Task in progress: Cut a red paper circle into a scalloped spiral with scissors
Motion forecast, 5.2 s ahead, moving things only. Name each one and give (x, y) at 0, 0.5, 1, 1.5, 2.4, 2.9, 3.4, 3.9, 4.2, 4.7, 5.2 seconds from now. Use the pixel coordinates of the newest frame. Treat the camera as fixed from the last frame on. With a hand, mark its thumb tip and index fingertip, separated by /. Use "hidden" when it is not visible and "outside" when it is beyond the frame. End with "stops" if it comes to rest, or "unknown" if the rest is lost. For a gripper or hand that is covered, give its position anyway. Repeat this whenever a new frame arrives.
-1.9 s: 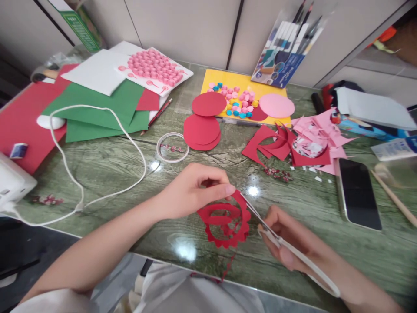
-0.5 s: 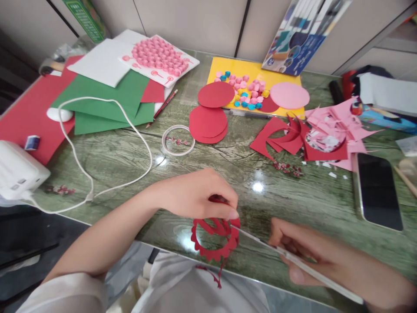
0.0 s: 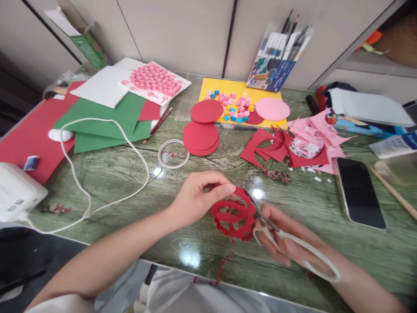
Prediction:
red scalloped paper spiral: (233, 214) (237, 218) (237, 217) (236, 216) (237, 211) (229, 211) (218, 218) (212, 226) (209, 230) (204, 237) (213, 218)
white-handled scissors: (279, 235) (274, 237) (269, 235) (267, 236) (275, 234) (275, 236) (276, 241) (277, 246) (277, 251) (276, 257) (278, 243)
left hand: (237, 187)/(231, 199) (234, 189)/(225, 206) (235, 191)/(227, 207) (235, 190)/(228, 206) (238, 186)/(227, 195) (236, 185)/(224, 193) (230, 196)/(220, 202) (228, 209)/(216, 213) (227, 215)/(216, 220) (225, 228)/(214, 231) (229, 203)/(218, 207)
right hand: (286, 241)/(265, 235) (280, 240)/(261, 236) (273, 239)/(261, 234) (269, 239)/(260, 237) (276, 237)/(267, 234) (275, 239)/(267, 239) (278, 249)/(272, 246) (274, 257)/(272, 251) unknown

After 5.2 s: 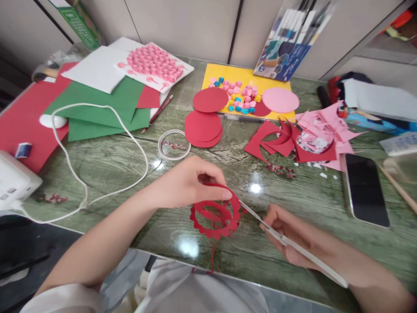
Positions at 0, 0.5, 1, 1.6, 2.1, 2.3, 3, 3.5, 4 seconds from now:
red scalloped paper spiral: (216, 212) (237, 213) (241, 209) (245, 210) (245, 209) (245, 208) (236, 207) (229, 206) (234, 206)
white-handled scissors: (283, 240) (290, 235) (282, 236) (276, 232) (275, 232) (277, 232) (281, 233) (281, 235) (284, 237)
left hand: (234, 197)/(221, 201) (249, 196)/(235, 196) (244, 187)/(230, 199) (246, 187)/(231, 202) (248, 188)/(232, 200) (249, 189)/(233, 197) (243, 182)/(225, 193) (241, 183)/(226, 191) (243, 183)/(228, 194)
right hand: (276, 248)/(273, 240) (303, 249)/(274, 236) (289, 240)/(266, 232) (279, 237)/(264, 231) (277, 235)/(264, 235) (280, 235)/(267, 234) (283, 239)/(273, 240) (280, 239)/(272, 238) (288, 243)/(265, 233)

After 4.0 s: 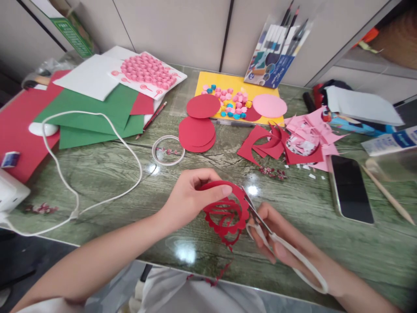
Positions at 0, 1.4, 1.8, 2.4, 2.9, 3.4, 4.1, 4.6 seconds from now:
red scalloped paper spiral: (226, 210) (224, 215) (215, 217) (210, 219) (205, 224) (203, 225) (204, 223) (226, 211)
white-handled scissors: (274, 238) (274, 239) (273, 242) (271, 245) (266, 247) (265, 248) (266, 248) (276, 239)
left hand: (234, 188)/(220, 198) (236, 192)/(220, 201) (229, 205)/(215, 204) (227, 203)/(216, 204) (225, 208)/(214, 212) (224, 213)/(213, 217) (224, 211)/(214, 216) (236, 194)/(224, 195)
right hand: (277, 244)/(257, 235) (272, 242)/(263, 241) (269, 249)/(262, 244) (264, 253)/(260, 247) (259, 262)/(262, 253) (255, 263)/(262, 255) (258, 257)/(263, 253) (284, 250)/(263, 241)

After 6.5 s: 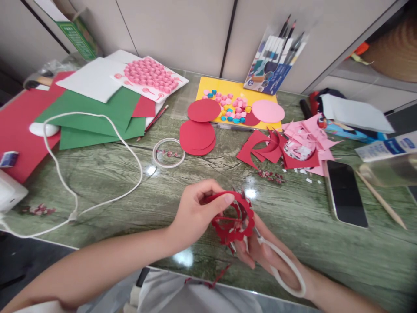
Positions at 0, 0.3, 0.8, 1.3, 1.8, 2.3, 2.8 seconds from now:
red scalloped paper spiral: (233, 217) (236, 218) (236, 220) (231, 218) (224, 218) (213, 218) (204, 221)
white-handled scissors: (263, 243) (259, 242) (258, 242) (257, 244) (257, 245) (257, 248) (256, 249)
left hand: (235, 197)/(222, 209) (236, 196)/(222, 209) (236, 197)/(223, 210) (237, 196)/(222, 208) (235, 195)/(220, 204) (227, 201)/(212, 205) (220, 209)/(209, 212)
right hand: (264, 246)/(245, 238) (260, 244)/(245, 242) (257, 243)/(246, 243) (257, 247)/(246, 247) (260, 249)/(250, 250) (258, 253)/(251, 253) (251, 255)/(251, 256)

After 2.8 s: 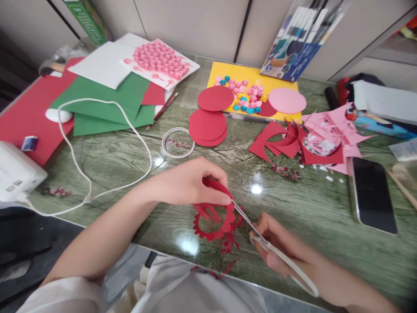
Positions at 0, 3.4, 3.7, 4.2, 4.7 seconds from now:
red scalloped paper spiral: (214, 213) (239, 210) (237, 210) (233, 201) (228, 207)
white-handled scissors: (269, 246) (284, 239) (282, 235) (278, 229) (282, 237)
left hand: (233, 203)/(220, 204) (253, 190)/(234, 199) (250, 190)/(234, 199) (244, 176)/(231, 185) (241, 182)/(228, 187)
right hand: (264, 252)/(262, 252) (295, 251)/(262, 228) (293, 245)/(260, 228) (279, 237)/(255, 223) (285, 245)/(266, 234)

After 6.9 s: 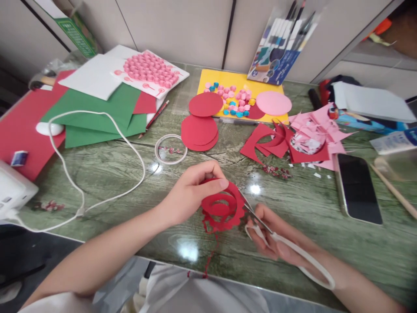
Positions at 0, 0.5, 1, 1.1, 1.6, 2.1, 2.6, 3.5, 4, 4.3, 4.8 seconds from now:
red scalloped paper spiral: (222, 205) (238, 205) (235, 205) (236, 206) (235, 208) (234, 203) (236, 206) (238, 211) (237, 210) (236, 209) (228, 210)
white-handled scissors: (275, 237) (278, 230) (270, 231) (270, 229) (268, 231) (267, 230) (264, 227) (266, 229) (266, 230) (271, 231) (277, 236)
left hand: (232, 181)/(219, 189) (238, 188)/(223, 198) (234, 184)/(223, 199) (235, 184)/(223, 200) (234, 184)/(223, 200) (231, 179)/(222, 194) (234, 182)/(228, 196) (237, 186)/(231, 203) (237, 186)/(230, 201) (238, 184)/(230, 199) (236, 183)/(226, 197)
right hand: (284, 246)/(257, 233) (285, 239)/(256, 223) (275, 235)/(251, 222) (273, 234)/(251, 222) (271, 235)/(252, 228) (268, 234)/(255, 233) (259, 229)/(254, 228) (262, 228)/(252, 228) (264, 231)/(257, 232) (269, 233)/(262, 233) (275, 241)/(268, 239)

